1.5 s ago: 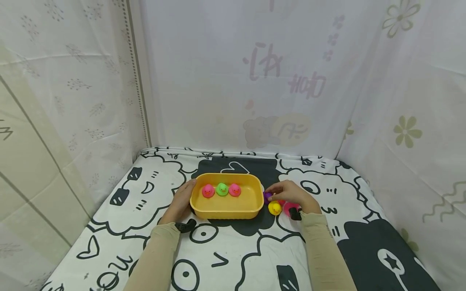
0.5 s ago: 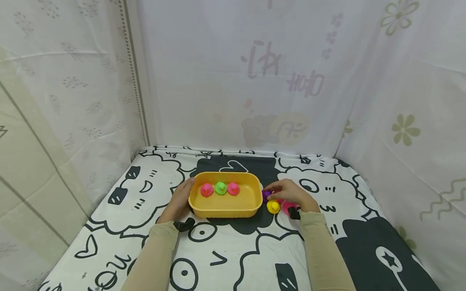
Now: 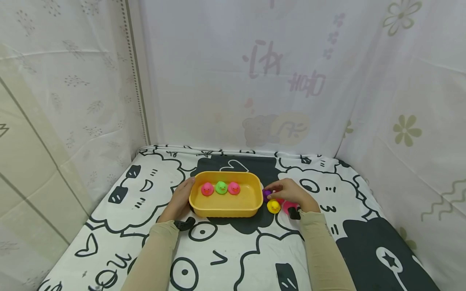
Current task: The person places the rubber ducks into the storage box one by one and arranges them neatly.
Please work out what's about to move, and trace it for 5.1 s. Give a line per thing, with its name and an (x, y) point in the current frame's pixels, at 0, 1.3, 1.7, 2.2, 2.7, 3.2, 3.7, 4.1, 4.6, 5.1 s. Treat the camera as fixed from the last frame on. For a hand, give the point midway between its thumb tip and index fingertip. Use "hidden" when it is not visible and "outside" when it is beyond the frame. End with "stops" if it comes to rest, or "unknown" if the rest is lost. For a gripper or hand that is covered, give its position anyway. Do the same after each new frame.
purple rubber duck: (267, 194) (267, 184) (265, 178) (255, 179) (246, 181) (246, 186) stops
right hand: (261, 194) (263, 184) (262, 178) (251, 179) (241, 180) (237, 186) (237, 188) (237, 186) stops

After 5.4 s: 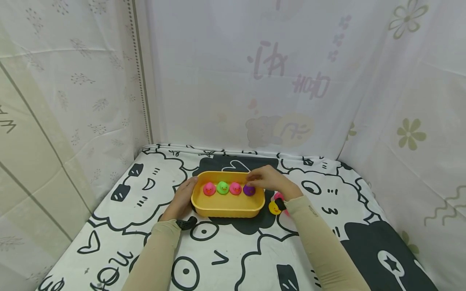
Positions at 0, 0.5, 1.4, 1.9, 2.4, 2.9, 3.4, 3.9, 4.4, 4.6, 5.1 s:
right hand: (242, 183) (248, 181) (264, 183) (270, 189) (272, 193) (273, 194) (274, 195) (274, 197) (274, 195) (274, 194) (273, 191)

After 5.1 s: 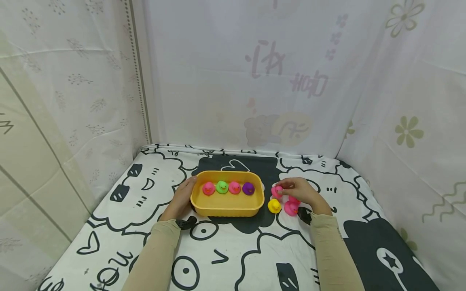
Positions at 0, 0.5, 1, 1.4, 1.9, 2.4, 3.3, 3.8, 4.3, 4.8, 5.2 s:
pink rubber duck: (277, 191) (276, 189) (275, 187) (270, 182) (246, 180) (222, 185) (211, 200) stops
right hand: (273, 190) (272, 189) (270, 186) (266, 181) (239, 179) (214, 184) (201, 199) (201, 202) (201, 199) (207, 196) (213, 194)

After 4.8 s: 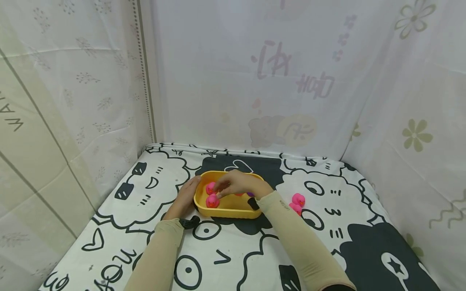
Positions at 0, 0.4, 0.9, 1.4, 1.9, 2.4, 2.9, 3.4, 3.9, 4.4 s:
right hand: (210, 196) (217, 194) (226, 189) (242, 186) (267, 188) (270, 197) (270, 204) stops

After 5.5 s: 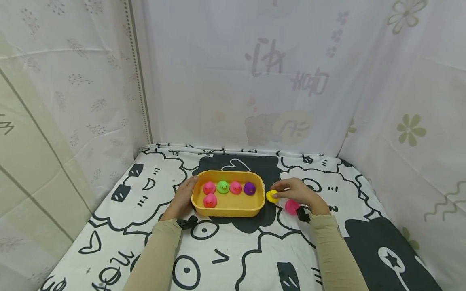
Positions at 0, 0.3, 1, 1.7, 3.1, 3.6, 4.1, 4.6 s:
yellow rubber duck: (272, 196) (272, 194) (267, 186) (242, 186) (225, 197) (224, 199) stops
right hand: (267, 194) (266, 193) (262, 185) (236, 184) (216, 196) (215, 199) (216, 199) (217, 196)

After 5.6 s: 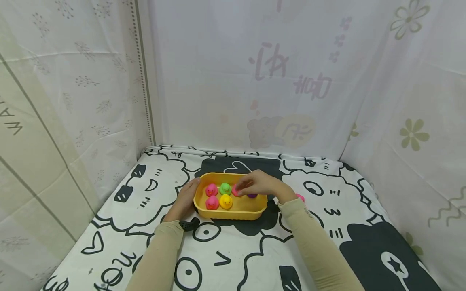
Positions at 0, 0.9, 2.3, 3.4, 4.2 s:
pink rubber duck: (301, 198) (301, 198) (298, 200) (297, 198) (292, 192)
right hand: (231, 193) (269, 190) (295, 199) (294, 196) (289, 190)

